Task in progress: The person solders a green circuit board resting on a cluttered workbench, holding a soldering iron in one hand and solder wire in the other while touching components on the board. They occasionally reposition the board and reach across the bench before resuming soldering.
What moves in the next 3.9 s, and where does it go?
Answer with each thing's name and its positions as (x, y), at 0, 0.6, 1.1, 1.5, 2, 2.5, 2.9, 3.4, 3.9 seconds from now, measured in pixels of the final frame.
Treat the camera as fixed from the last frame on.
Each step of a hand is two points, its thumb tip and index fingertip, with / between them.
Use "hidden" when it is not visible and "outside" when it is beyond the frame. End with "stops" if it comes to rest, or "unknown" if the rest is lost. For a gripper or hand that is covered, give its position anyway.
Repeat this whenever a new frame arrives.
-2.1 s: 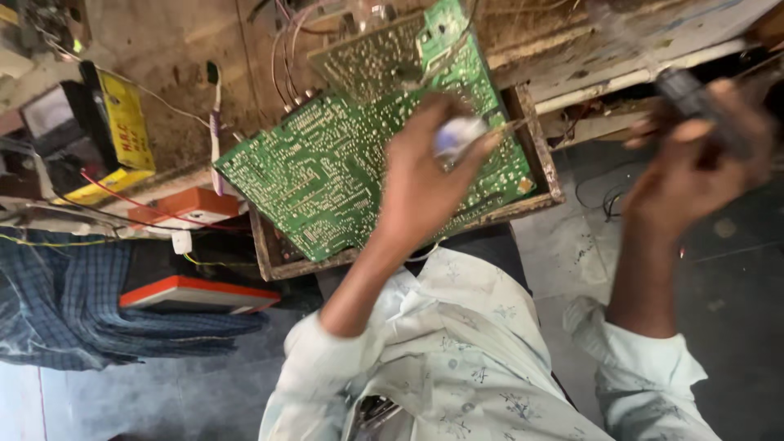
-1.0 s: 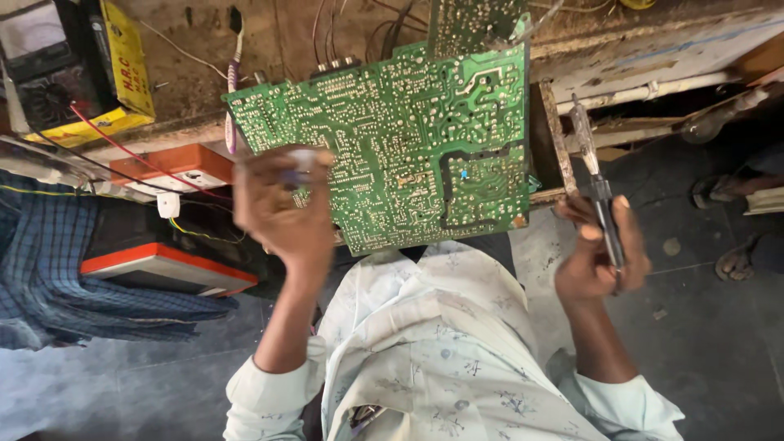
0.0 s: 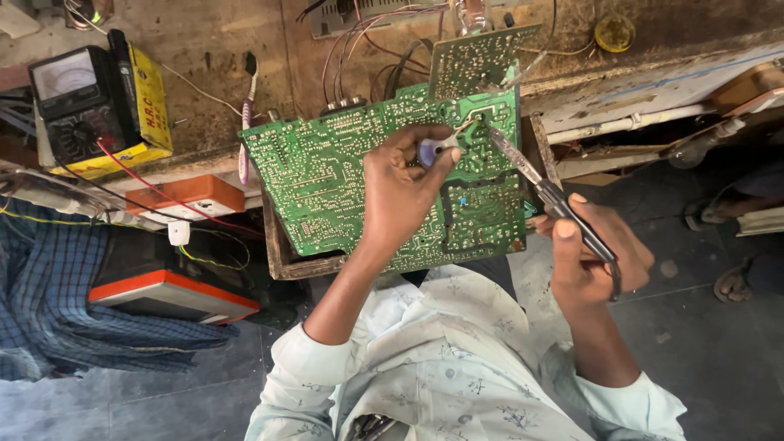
black-handled soldering iron: (549, 194) (546, 188) (539, 185) (547, 183) (546, 180) (550, 174) (547, 181) (547, 184) (541, 188)
small blue and white solder wire spool: (434, 151) (441, 149) (446, 142) (446, 137) (446, 127) (450, 118) (449, 127) (452, 131) (452, 135)
left hand: (454, 152)/(448, 134) (460, 150)/(455, 132) (465, 145)/(454, 111) (467, 139)/(455, 114) (464, 131)/(455, 99) (450, 130)/(445, 117) (453, 134)/(449, 123) (457, 137)/(451, 130) (458, 141)/(454, 132)
right hand: (566, 218)/(574, 197) (560, 212)/(570, 190) (545, 210)/(561, 192) (556, 203)/(573, 189) (553, 198)/(570, 181) (552, 193)/(573, 170) (546, 200)/(567, 174) (545, 198)/(568, 174) (536, 206)/(556, 178)

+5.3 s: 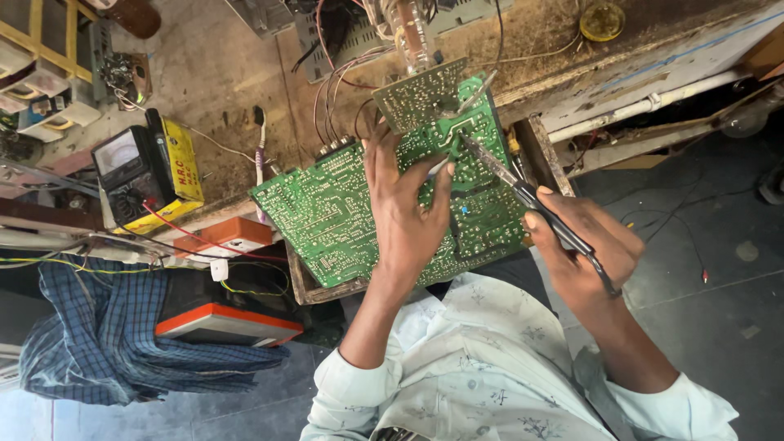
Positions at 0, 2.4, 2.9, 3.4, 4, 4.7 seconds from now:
large green circuit board: (390, 200) (373, 212) (373, 212) (373, 212) (376, 217) (377, 220)
black-handled soldering iron: (528, 196) outside outside outside (596, 225) (507, 217)
small blue and white solder wire spool: (436, 165) (600, 68) hidden hidden (409, 190) (391, 182)
left hand: (447, 169)/(441, 155) (578, 87)/(588, 57) unknown
right hand: (531, 215)/(547, 190) outside outside outside (616, 249)/(628, 227) (517, 237)/(529, 216)

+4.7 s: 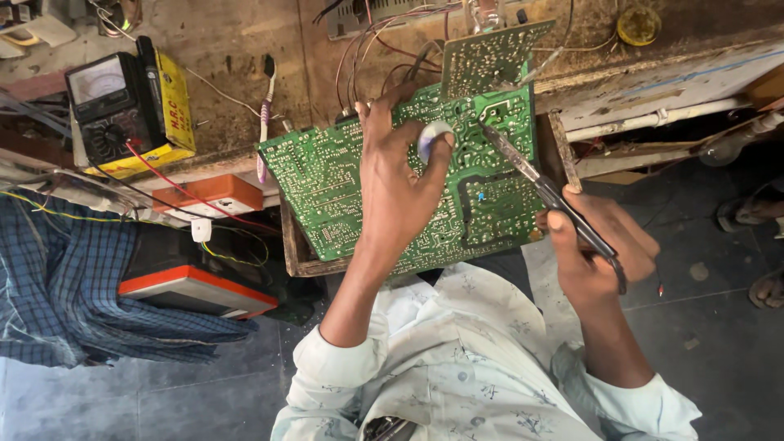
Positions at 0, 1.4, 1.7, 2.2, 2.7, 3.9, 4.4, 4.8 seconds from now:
black-handled soldering iron: (546, 189) (537, 177) (538, 177) (542, 173) (543, 168) (543, 164) (540, 165) (552, 149)
right hand: (555, 209)/(570, 189) (545, 197)/(559, 175) (546, 196)/(560, 174) (549, 197)/(563, 172) (552, 187)/(563, 159) (551, 183)/(560, 151) (548, 180)/(558, 151) (557, 168)/(569, 136)

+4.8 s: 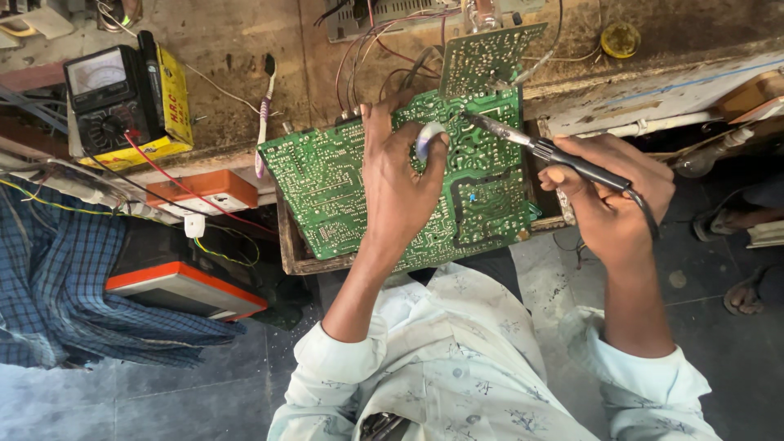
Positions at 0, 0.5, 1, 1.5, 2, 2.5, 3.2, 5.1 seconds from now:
large green circuit board: (397, 183) (397, 182) (400, 181) (399, 182) (401, 181) (402, 180) (397, 182) (487, 187)
black-handled soldering iron: (545, 149) (544, 151) (544, 154) (544, 154) (546, 155) (545, 156) (541, 154) (545, 179)
small blue and white solder wire spool: (429, 138) (429, 138) (429, 131) (430, 134) (434, 136) (432, 138) (427, 130) (345, 225)
left hand: (438, 139)/(431, 136) (439, 139)/(431, 137) (438, 139)/(438, 130) (438, 139)/(435, 138) (444, 142)/(439, 141) (443, 142)/(438, 140) (437, 134)/(432, 123) (357, 229)/(342, 215)
right hand: (550, 168)/(562, 137) (550, 168)/(561, 137) (550, 172)/(561, 142) (551, 173)/(563, 143) (553, 173)/(565, 143) (553, 174)/(565, 145) (547, 170)/(561, 145) (594, 230)/(579, 226)

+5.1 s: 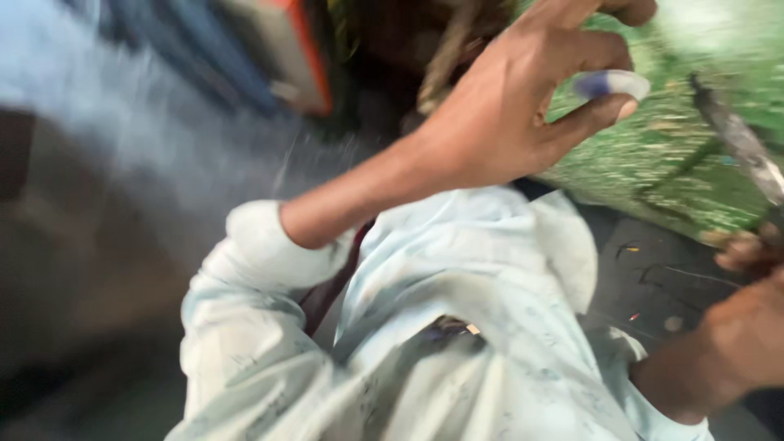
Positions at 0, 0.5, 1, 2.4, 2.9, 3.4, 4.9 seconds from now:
large green circuit board: (674, 129) (674, 129) (674, 129) (674, 129) (674, 129) (674, 129) (606, 70)
black-handled soldering iron: (766, 184) (675, 217) (770, 244) outside outside outside outside
small blue and white solder wire spool: (611, 86) (308, 177) (359, 119) hidden hidden hidden outside
left hand: (623, 104)/(624, 68) (311, 175)/(310, 171) (371, 126)/(365, 117) unknown
right hand: (763, 270)/(744, 254) (743, 297)/(731, 297) outside outside outside outside outside

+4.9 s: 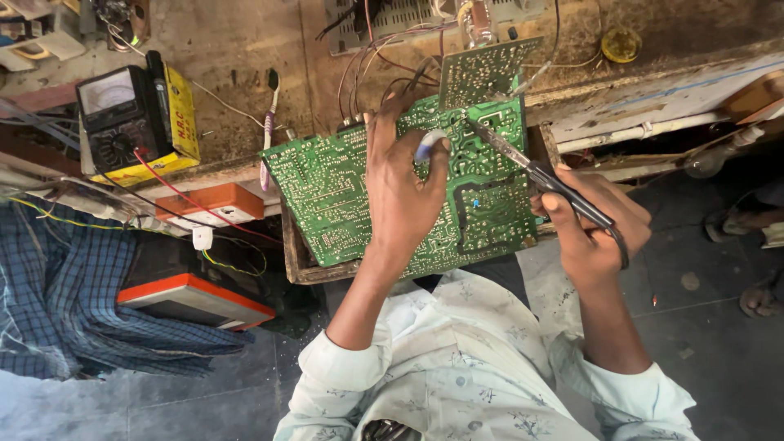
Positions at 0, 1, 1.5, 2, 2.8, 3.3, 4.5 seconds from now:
black-handled soldering iron: (541, 176) (531, 176) (530, 181) (528, 178) stops
right hand: (547, 191)/(559, 167) (535, 195)/(551, 169) (531, 197)/(547, 169) (529, 198)/(546, 167) stops

